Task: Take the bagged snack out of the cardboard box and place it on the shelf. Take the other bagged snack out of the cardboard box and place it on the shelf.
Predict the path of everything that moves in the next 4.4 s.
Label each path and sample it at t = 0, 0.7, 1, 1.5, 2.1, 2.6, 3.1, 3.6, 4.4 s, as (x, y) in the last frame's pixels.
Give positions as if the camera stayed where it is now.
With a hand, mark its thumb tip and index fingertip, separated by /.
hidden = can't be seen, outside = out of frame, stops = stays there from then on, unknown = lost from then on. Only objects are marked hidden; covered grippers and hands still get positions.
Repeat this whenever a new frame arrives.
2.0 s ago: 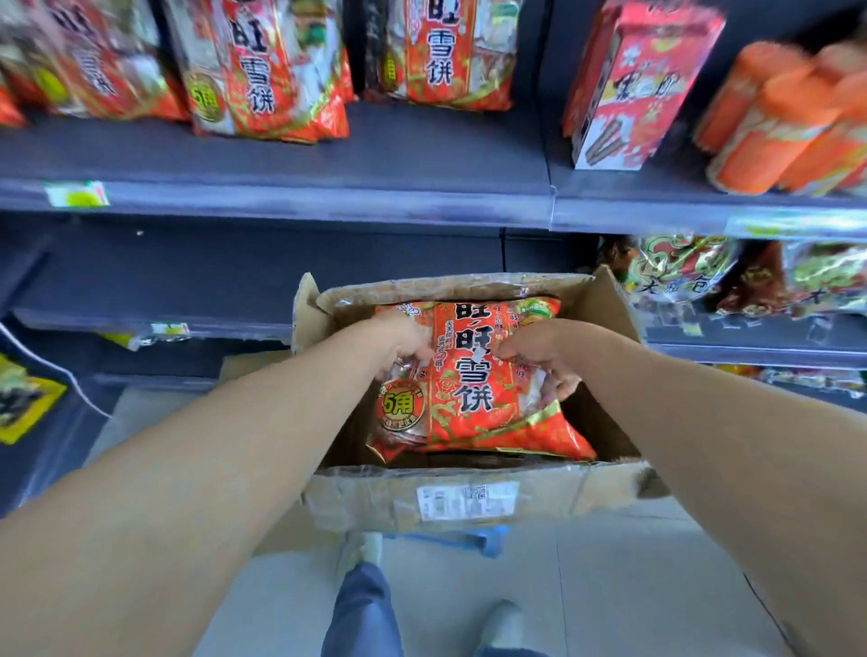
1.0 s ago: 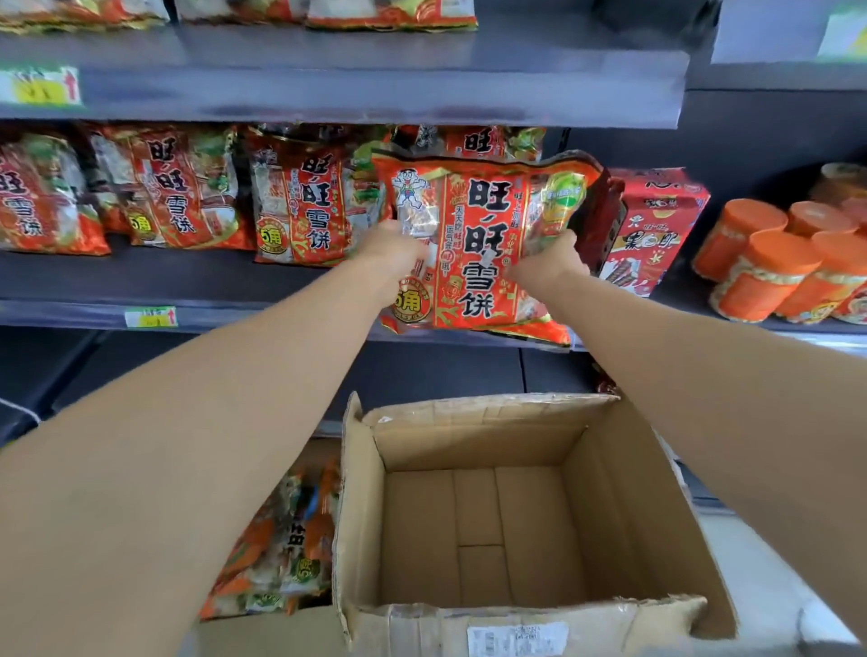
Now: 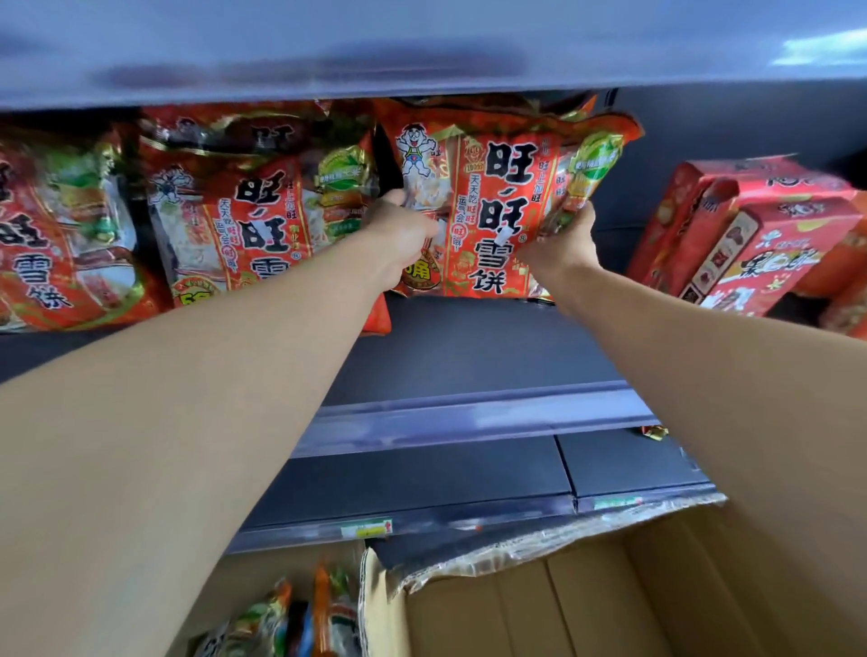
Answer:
red rice cracker bag: (499, 203) (495, 206) (475, 198) (475, 198) (475, 198) hidden hidden hidden hidden
orange and white rice cracker bag: (247, 630) (247, 630) (247, 630) (247, 630) (247, 630) (247, 630) (247, 630) outside outside
left hand: (436, 235)/(425, 200) (455, 269)/(451, 259) (434, 376)/(449, 367) outside outside outside outside outside (211, 653)/outside
right hand: (524, 244)/(569, 201) (534, 268)/(555, 235) (512, 360)/(519, 314) outside outside outside outside/(200, 630) outside/(252, 647) outside

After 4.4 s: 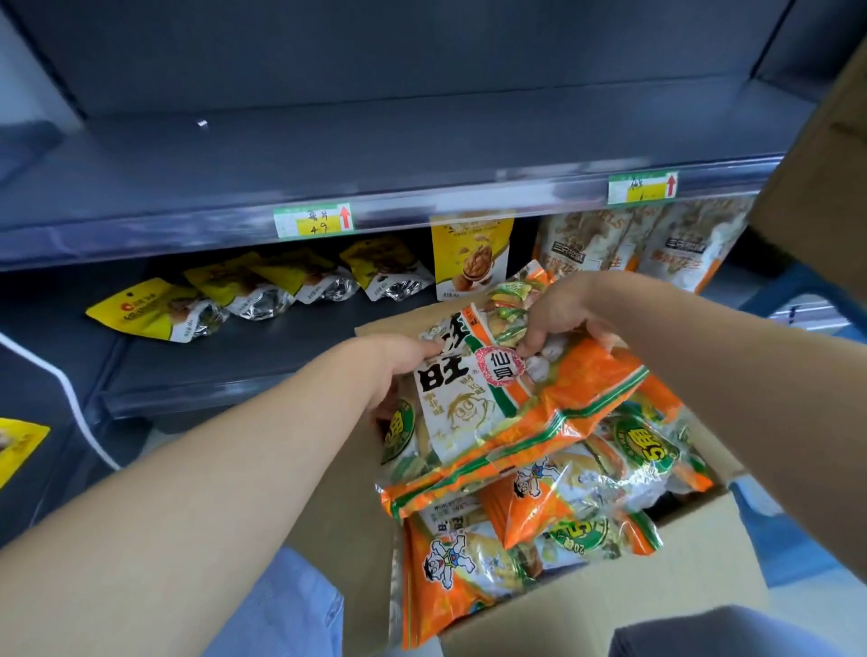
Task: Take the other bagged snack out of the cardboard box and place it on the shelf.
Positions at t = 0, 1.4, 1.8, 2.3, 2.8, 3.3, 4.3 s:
orange and white rice cracker bag: (488, 393) outside outside (553, 18) (560, 1) (550, 14) (550, 14)
orange and white rice cracker bag: (654, 393) (654, 393) (654, 393) (654, 393) (654, 393) (613, 377) (590, 391)
left hand: (453, 341)/(430, 387) outside outside (506, 24)/(505, 13) (516, 49)/(531, 44) (571, 277)/(564, 282) (580, 349)/(570, 346)
right hand: (522, 357)/(531, 359) outside outside (601, 46)/outside (589, 68)/(576, 56) (607, 218)/(604, 231) (635, 358)/(607, 356)

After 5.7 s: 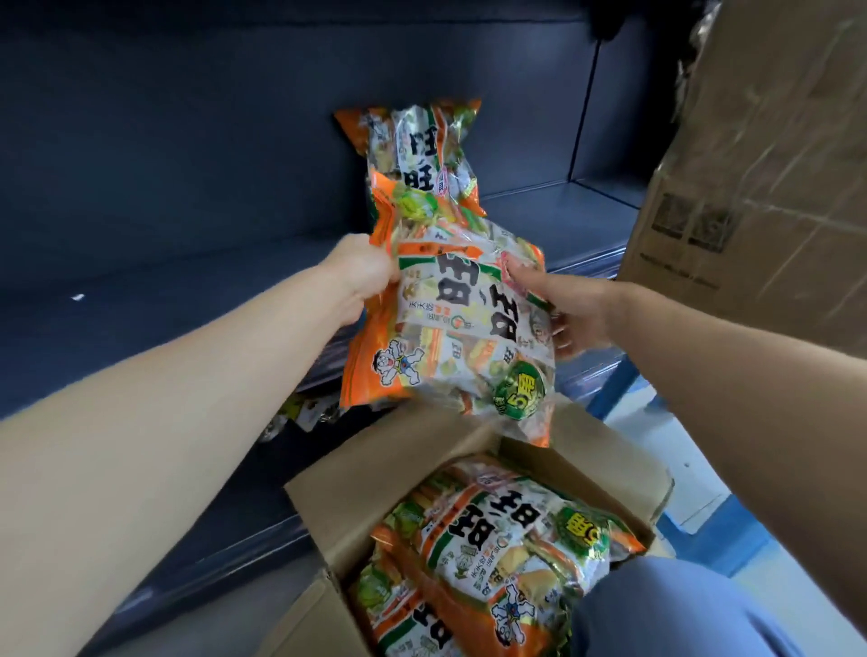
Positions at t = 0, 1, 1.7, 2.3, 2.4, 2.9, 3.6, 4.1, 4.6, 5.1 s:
orange and white rice cracker bag: (461, 312) (447, 191) (455, 167) (452, 185) (455, 182) (454, 176) (464, 186) (448, 264) stops
left hand: (392, 280)/(405, 270) (405, 191)/(325, 187) (436, 198)/(410, 176) (415, 211)/(397, 181) (417, 209)/(401, 180) (411, 205)/(404, 182) (422, 224)/(424, 212) (456, 430)/(444, 427) (463, 485)/(436, 477) (481, 491)/(450, 489)
right hand: (506, 267)/(511, 318) (479, 182)/(498, 197) (479, 176)/(512, 191) (484, 178)/(489, 194) (480, 178)/(491, 194) (473, 173)/(484, 184) (472, 216)/(475, 220) (481, 402)/(483, 407) (523, 490)/(552, 485) (520, 495)/(551, 507)

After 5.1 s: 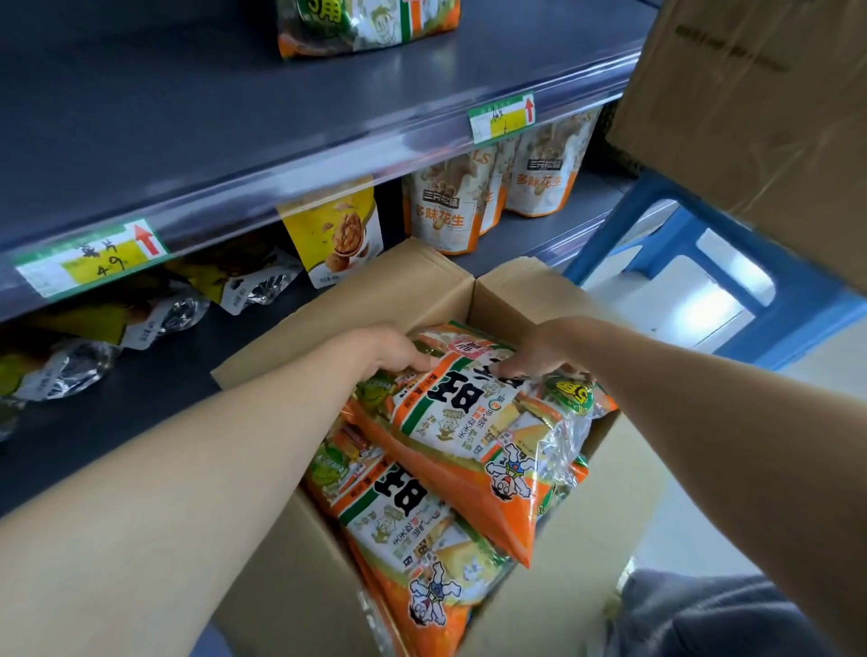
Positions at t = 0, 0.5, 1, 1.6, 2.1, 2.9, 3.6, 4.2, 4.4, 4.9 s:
orange and white rice cracker bag: (481, 417) (482, 389) (471, 358) (471, 201) outside outside outside (408, 37) stops
orange and white rice cracker bag: (413, 528) (413, 528) (413, 528) (413, 528) (413, 528) (413, 528) (413, 528) (413, 528) (413, 528) (440, 495)
left hand: (445, 366)/(410, 366) (436, 307)/(448, 278) (439, 273)/(453, 246) (421, 168)/(368, 100) outside outside outside (402, 386)/(388, 376) (398, 405)/(381, 391) (391, 397)/(387, 393)
right hand: (491, 367)/(524, 377) (477, 344)/(488, 242) (456, 278)/(468, 253) (533, 99)/(530, 95) outside outside outside (453, 373)/(472, 365) (468, 414)/(491, 395) (449, 395)/(458, 348)

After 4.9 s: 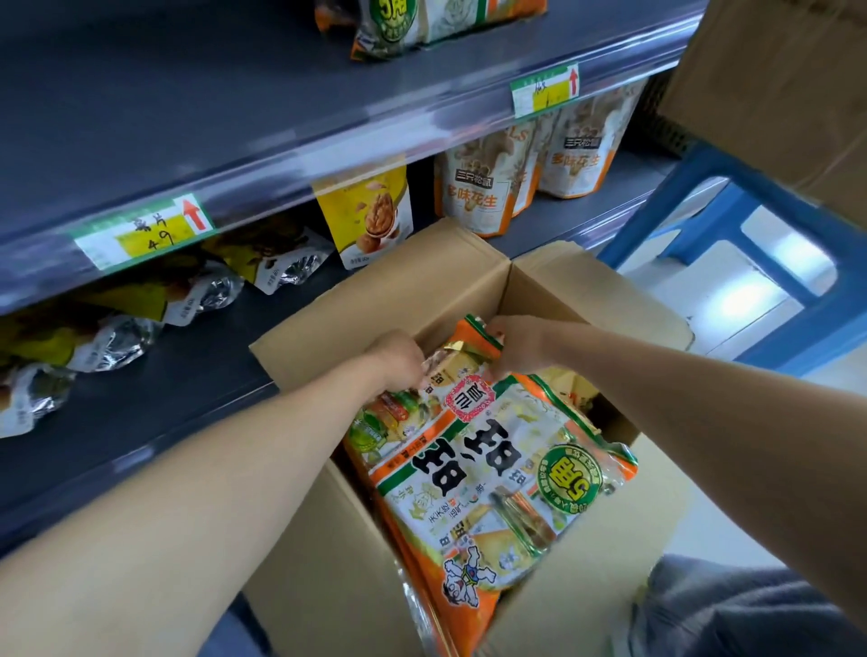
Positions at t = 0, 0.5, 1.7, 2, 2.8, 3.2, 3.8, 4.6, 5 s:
orange and white rice cracker bag: (481, 474) (471, 353) outside outside outside outside outside stops
yellow potato chip bag: hidden (386, 412) (386, 412) (386, 412) (386, 412) (386, 412) (386, 412) (398, 450) (400, 440)
yellow potato chip bag: hidden (498, 374) (498, 374) (498, 374) (498, 374) (498, 374) (498, 374) (511, 396) (507, 392)
left hand: (424, 379)/(419, 375) (468, 252)/(480, 252) outside outside outside outside (433, 295)/(411, 298) (422, 432)/(373, 420) (416, 438)/(369, 392)
right hand: (483, 377)/(490, 332) (459, 277)/(494, 269) outside outside outside outside (479, 230)/(472, 234) (481, 377)/(526, 340) (467, 374)/(516, 330)

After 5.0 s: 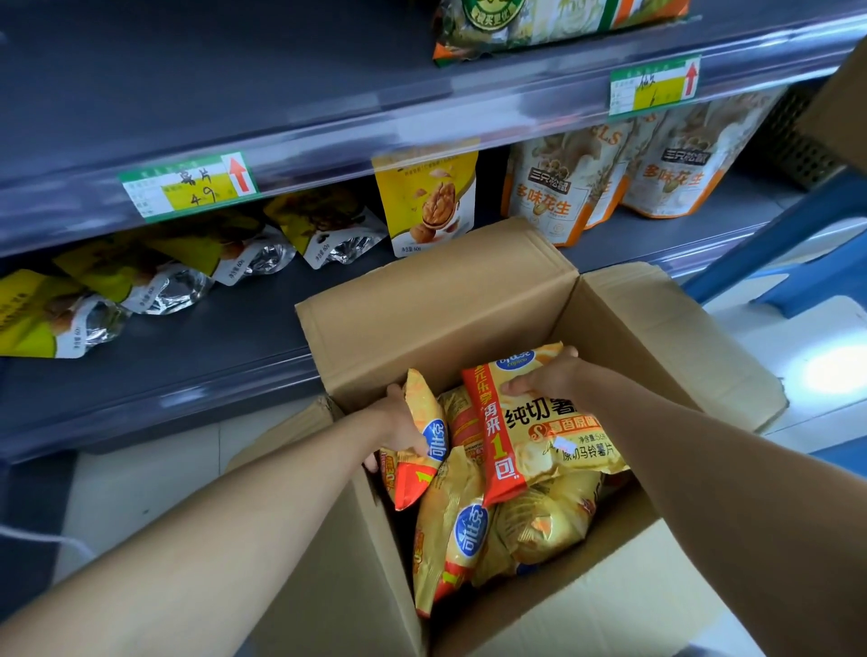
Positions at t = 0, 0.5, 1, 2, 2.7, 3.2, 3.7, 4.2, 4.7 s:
yellow potato chip bag: (413, 444) (417, 428) (378, 378) outside outside outside outside outside outside
yellow potato chip bag: (539, 420) (538, 421) (557, 327) outside outside outside outside outside outside
left hand: (430, 447)/(392, 387) (400, 393)/(403, 391) (369, 306)/(365, 312) outside outside outside (71, 32)/outside outside outside
right hand: (498, 391)/(564, 354) (504, 401)/(521, 386) (537, 316)/(537, 252) outside outside outside outside outside outside

